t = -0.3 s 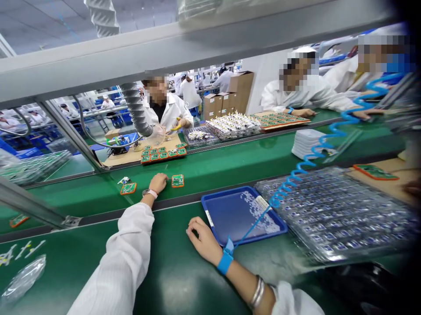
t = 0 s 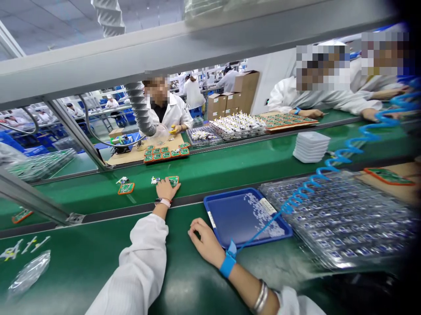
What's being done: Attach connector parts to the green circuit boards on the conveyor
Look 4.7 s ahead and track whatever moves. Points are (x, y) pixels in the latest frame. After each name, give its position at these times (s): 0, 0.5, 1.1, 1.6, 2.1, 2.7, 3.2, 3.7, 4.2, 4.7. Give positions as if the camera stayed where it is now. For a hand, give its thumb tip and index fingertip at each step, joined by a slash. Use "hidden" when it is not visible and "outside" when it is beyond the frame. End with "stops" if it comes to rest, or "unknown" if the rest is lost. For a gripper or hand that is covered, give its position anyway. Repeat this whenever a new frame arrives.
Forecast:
green circuit board in orange frame: (172, 181) (168, 184) (198, 214) (189, 224) (201, 223) (192, 244) (193, 247) (193, 250) (191, 254) (198, 259)
left hand: (177, 183)/(168, 180) (173, 186)/(164, 180) (186, 224)/(176, 208) (189, 244)/(182, 221) (189, 243)/(182, 224) (189, 248)/(184, 227) (190, 249)/(185, 228) (189, 250)/(186, 230) (189, 256)/(186, 235) (189, 258)/(188, 236)
right hand: (191, 231)/(192, 236) (191, 232)/(192, 238) (189, 233)/(190, 237) (197, 237)/(190, 221) (193, 238)/(189, 224) (234, 211)/(230, 209) (256, 210)/(257, 211) (253, 210)/(255, 211) (255, 211)/(256, 208) (253, 208)/(252, 204)

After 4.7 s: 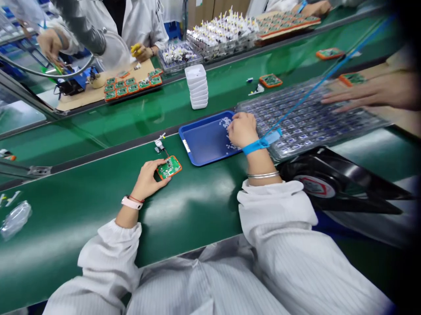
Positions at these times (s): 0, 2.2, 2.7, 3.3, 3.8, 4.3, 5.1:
green circuit board in orange frame: (169, 168) (167, 171) (156, 176) (157, 176) (157, 177) (157, 177) (159, 171)
left hand: (170, 179)/(167, 163) (167, 165)/(166, 160) (166, 163)/(167, 163) (166, 165)/(167, 168) stops
right hand: (228, 128)/(228, 126) (230, 133)/(231, 137) (169, 160)/(169, 164) (172, 163)/(173, 167) (169, 163)/(170, 166) (170, 165)/(172, 168) (171, 166)/(173, 170)

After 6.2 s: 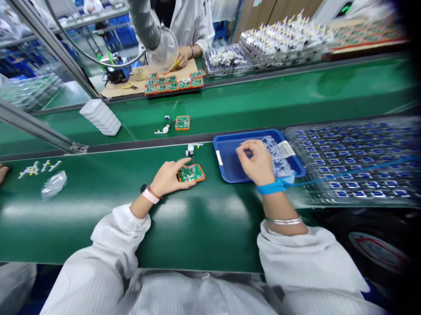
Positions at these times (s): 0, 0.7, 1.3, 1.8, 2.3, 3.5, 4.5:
green circuit board in orange frame: (191, 173) (131, 127) (124, 130) stops
green circuit board in orange frame: (182, 123) (182, 123) (175, 115) (215, 166) (195, 200) (191, 199) (190, 197)
left hand: (194, 182)/(191, 159) (154, 126)/(146, 124) (163, 126)/(151, 119) (194, 171)/(189, 155) (193, 206)/(193, 184) (195, 186)/(197, 189) (195, 185)/(197, 184)
right hand: (239, 149)/(238, 152) (274, 148)/(273, 150) (274, 155)/(271, 158) unknown

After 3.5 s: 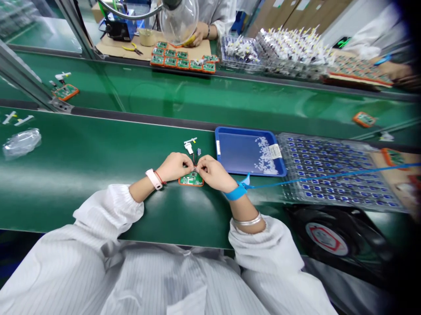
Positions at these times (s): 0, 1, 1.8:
right hand: (197, 170)/(196, 175) (256, 156)/(254, 160) (197, 169)/(197, 173)

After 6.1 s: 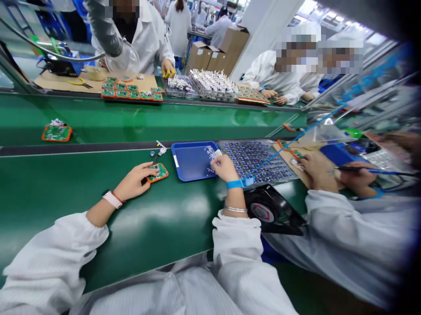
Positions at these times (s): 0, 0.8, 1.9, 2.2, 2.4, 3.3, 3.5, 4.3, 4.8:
green circuit board in orange frame: (157, 172) (146, 188) (144, 190) (144, 187) (147, 186) (143, 191) (143, 191) (152, 184) (138, 114)
left hand: (151, 182)/(159, 176) (154, 197)/(156, 178) (154, 181)/(156, 184) (155, 181)/(156, 178) (156, 181)/(157, 178) (157, 180)/(158, 182) (157, 181)/(159, 183) (161, 198)/(160, 176) (141, 130)/(128, 113)

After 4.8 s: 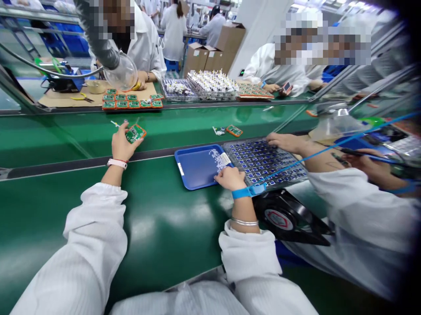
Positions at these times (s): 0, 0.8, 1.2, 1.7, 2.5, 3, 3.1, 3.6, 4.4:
green circuit board in orange frame: (136, 134) (107, 144) stops
green circuit board in orange frame: (234, 131) (234, 131) (234, 131) (234, 131) (213, 129) (200, 134) (197, 133) (172, 139) (106, 231)
left hand: (142, 140)/(128, 125) (140, 150)/(137, 143) (163, 172)/(161, 164) (198, 188)/(193, 187) (205, 137)/(196, 140) (189, 133)/(180, 136) (191, 135)/(181, 137) (159, 135)/(156, 132) (149, 197)/(151, 196)
right hand: (216, 177)/(219, 182) (217, 173)/(216, 177) (224, 174)/(222, 177) (224, 169)/(222, 171) (225, 167)/(222, 169) (222, 167)/(219, 170) (221, 168)/(218, 170) (218, 169)/(216, 172) (154, 195)/(154, 198)

